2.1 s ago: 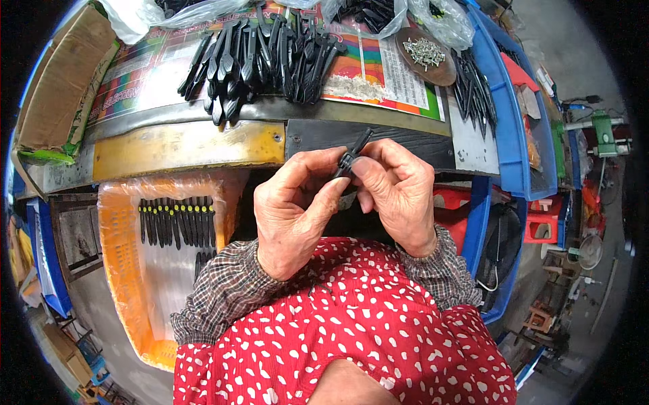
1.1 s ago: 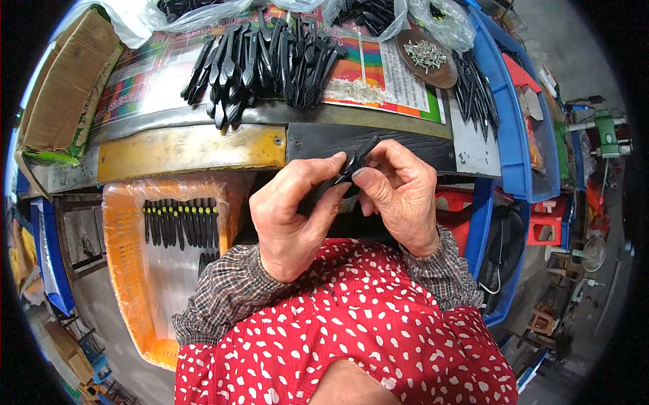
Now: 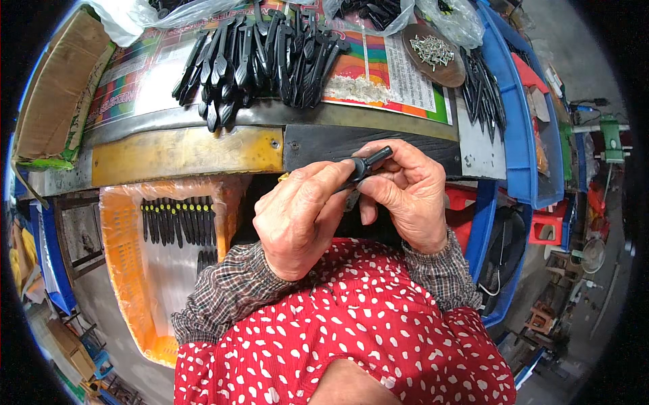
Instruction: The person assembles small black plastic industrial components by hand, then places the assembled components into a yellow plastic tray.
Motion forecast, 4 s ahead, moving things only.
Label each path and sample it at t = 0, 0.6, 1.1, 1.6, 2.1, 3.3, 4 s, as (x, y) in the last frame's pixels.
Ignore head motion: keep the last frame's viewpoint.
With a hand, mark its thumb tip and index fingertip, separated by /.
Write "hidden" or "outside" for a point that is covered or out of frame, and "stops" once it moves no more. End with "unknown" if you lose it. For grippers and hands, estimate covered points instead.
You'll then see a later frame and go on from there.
black clock-hand assembly with yellow cap: (358, 169) (356, 167) (356, 175) (360, 173) (355, 174) (347, 165) (345, 167)
left hand: (338, 190)/(347, 168) (332, 189)/(346, 165) (346, 197)/(345, 168) (343, 198)/(345, 172) (341, 200)/(343, 174) (336, 194)/(336, 167) (333, 194)/(334, 165)
right hand: (361, 185)/(359, 156) (356, 186)/(356, 150) (359, 176)/(387, 109) (359, 179)/(389, 110) (352, 187)/(383, 116) (338, 179)/(365, 168) (335, 181)/(361, 170)

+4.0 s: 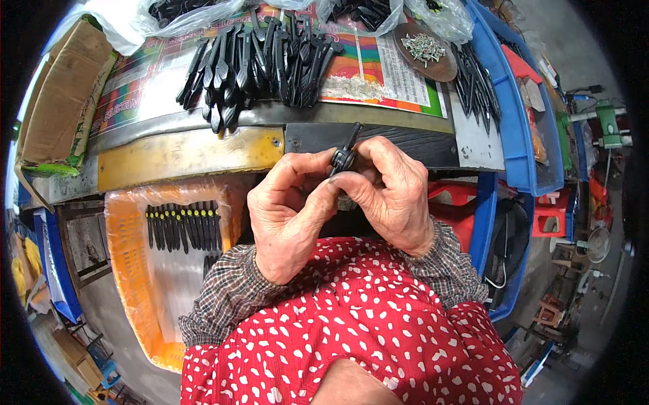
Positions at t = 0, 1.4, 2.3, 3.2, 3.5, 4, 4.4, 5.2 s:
black clock-hand assembly with yellow cap: (343, 160) (333, 167) (236, 226) (175, 272) (185, 273) (199, 278) stops
left hand: (333, 187)/(332, 159) (321, 183)/(324, 164) (242, 231)/(244, 220) (187, 269)/(180, 263) (187, 273)/(183, 272) (200, 285)/(198, 284) (201, 283)/(199, 282) (197, 275)/(190, 270)
right hand: (334, 174)/(359, 162) (352, 162)/(365, 157) (386, 146)/(384, 142) (381, 140)/(381, 133) (380, 142)/(383, 135) (379, 142)/(382, 135) (377, 142)/(380, 135) (366, 139)/(371, 138)

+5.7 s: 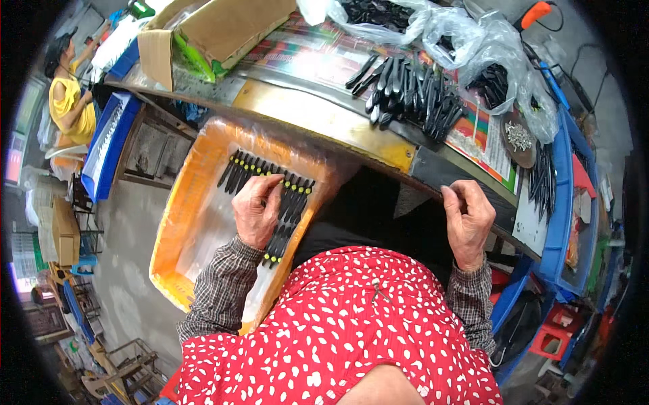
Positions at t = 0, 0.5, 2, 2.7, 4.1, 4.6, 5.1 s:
black plastic pointer with flat rounded head: (361, 71) (361, 71) (353, 53) (408, 42) (442, 48) (447, 54) (435, 46)
long tapered black plastic pointer: hidden hidden hidden (544, 178) (509, 147) stops
left hand: (276, 187)/(279, 177) (356, 71)/(353, 63) (345, 57)/(345, 51) (402, 50)/(400, 48) (441, 52)/(436, 45) (443, 60)/(438, 50) (432, 50)/(424, 43)
right hand: (448, 188)/(457, 191) (456, 202)/(465, 203) (536, 181)/(544, 189) (539, 180)/(543, 188) (505, 156)/(511, 146) stops

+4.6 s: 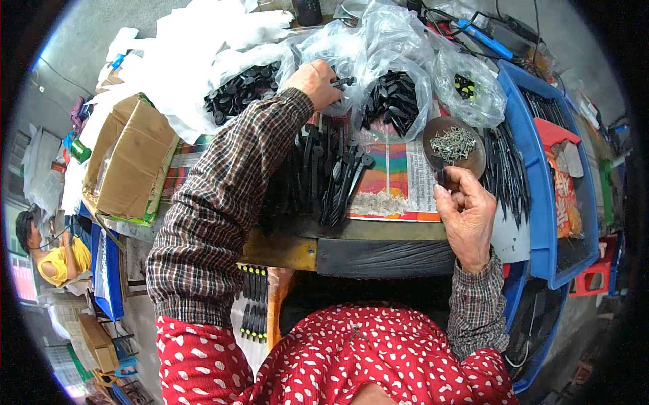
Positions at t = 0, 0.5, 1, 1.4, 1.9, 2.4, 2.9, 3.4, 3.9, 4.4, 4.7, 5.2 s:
black plastic pointer with flat rounded head: (341, 82) (325, 80) (312, 64) (307, 65) (337, 146) (346, 225) (348, 235) stops
long tapered black plastic pointer: (441, 177) (438, 177) (438, 178) (436, 178) (440, 193) (394, 255) (383, 266) stops
left hand: (337, 93)/(330, 83) (323, 88)/(313, 83) (319, 79)/(312, 76) (314, 80)/(313, 73) (351, 169)/(354, 167) (368, 250)/(366, 233) (369, 253)/(366, 245) (370, 253)/(369, 243) stops
right hand: (438, 191)/(443, 172) (435, 191)/(442, 172) (436, 191)/(442, 173) (435, 191)/(441, 174) (435, 207)/(441, 197) (392, 271)/(394, 255) (380, 279)/(383, 266) (380, 280)/(383, 266) stops

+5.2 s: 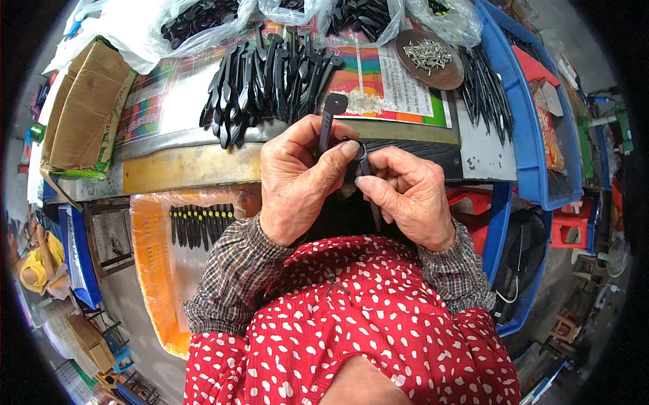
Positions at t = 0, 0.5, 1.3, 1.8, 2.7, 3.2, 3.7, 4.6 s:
black plastic pointer with flat rounded head: (327, 126) (324, 127) (321, 127) (324, 127) (322, 132) (321, 139) (320, 140) (341, 187)
long tapered black plastic pointer: (365, 169) (363, 170) (363, 169) (361, 172) (359, 180) (358, 187) (356, 189) (364, 189)
small black plastic hub piece: (355, 146) (355, 149) (353, 146) (354, 148) (352, 160) (352, 167) (351, 171) (357, 160)
left hand: (352, 146)/(349, 137) (352, 149)/(349, 140) (351, 147)/(348, 135) (351, 149)/(348, 142) (350, 153)/(347, 143) (346, 158)/(347, 150) (345, 163)/(340, 149) (336, 200)/(336, 191)
right hand: (362, 186)/(363, 174) (361, 186)/(364, 175) (361, 185)/(362, 173) (359, 188)/(362, 176) (357, 195)/(358, 185) (355, 202)/(354, 192) (352, 203)/(354, 194) (358, 201)/(356, 162)

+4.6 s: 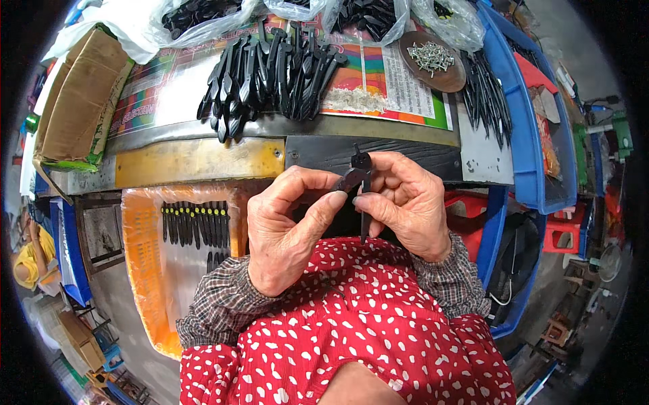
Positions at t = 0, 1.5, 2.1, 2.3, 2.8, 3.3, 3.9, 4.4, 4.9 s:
black plastic pointer with flat rounded head: (344, 185) (350, 192) (353, 194) (354, 194) (351, 195) (354, 187) (328, 162) (316, 154) (317, 153)
long tapered black plastic pointer: (366, 188) (355, 199) hidden hidden hidden hidden hidden hidden hidden
left hand: (338, 198)/(338, 189) (345, 201)/(351, 191) (352, 205)/(349, 202) (352, 208)/(348, 206) (348, 211)/(342, 206) (350, 199)/(351, 196) (323, 174)/(328, 170) (312, 166)/(317, 161) (312, 165)/(316, 160)
right hand: (359, 200)/(358, 161) (353, 212)/(352, 164) (362, 168)/(355, 174) (358, 166)/(360, 181) (358, 187)/(358, 185) (361, 185)/(359, 181) (368, 89)/(369, 89) (375, 35)/(388, 32) (379, 22)/(385, 14)

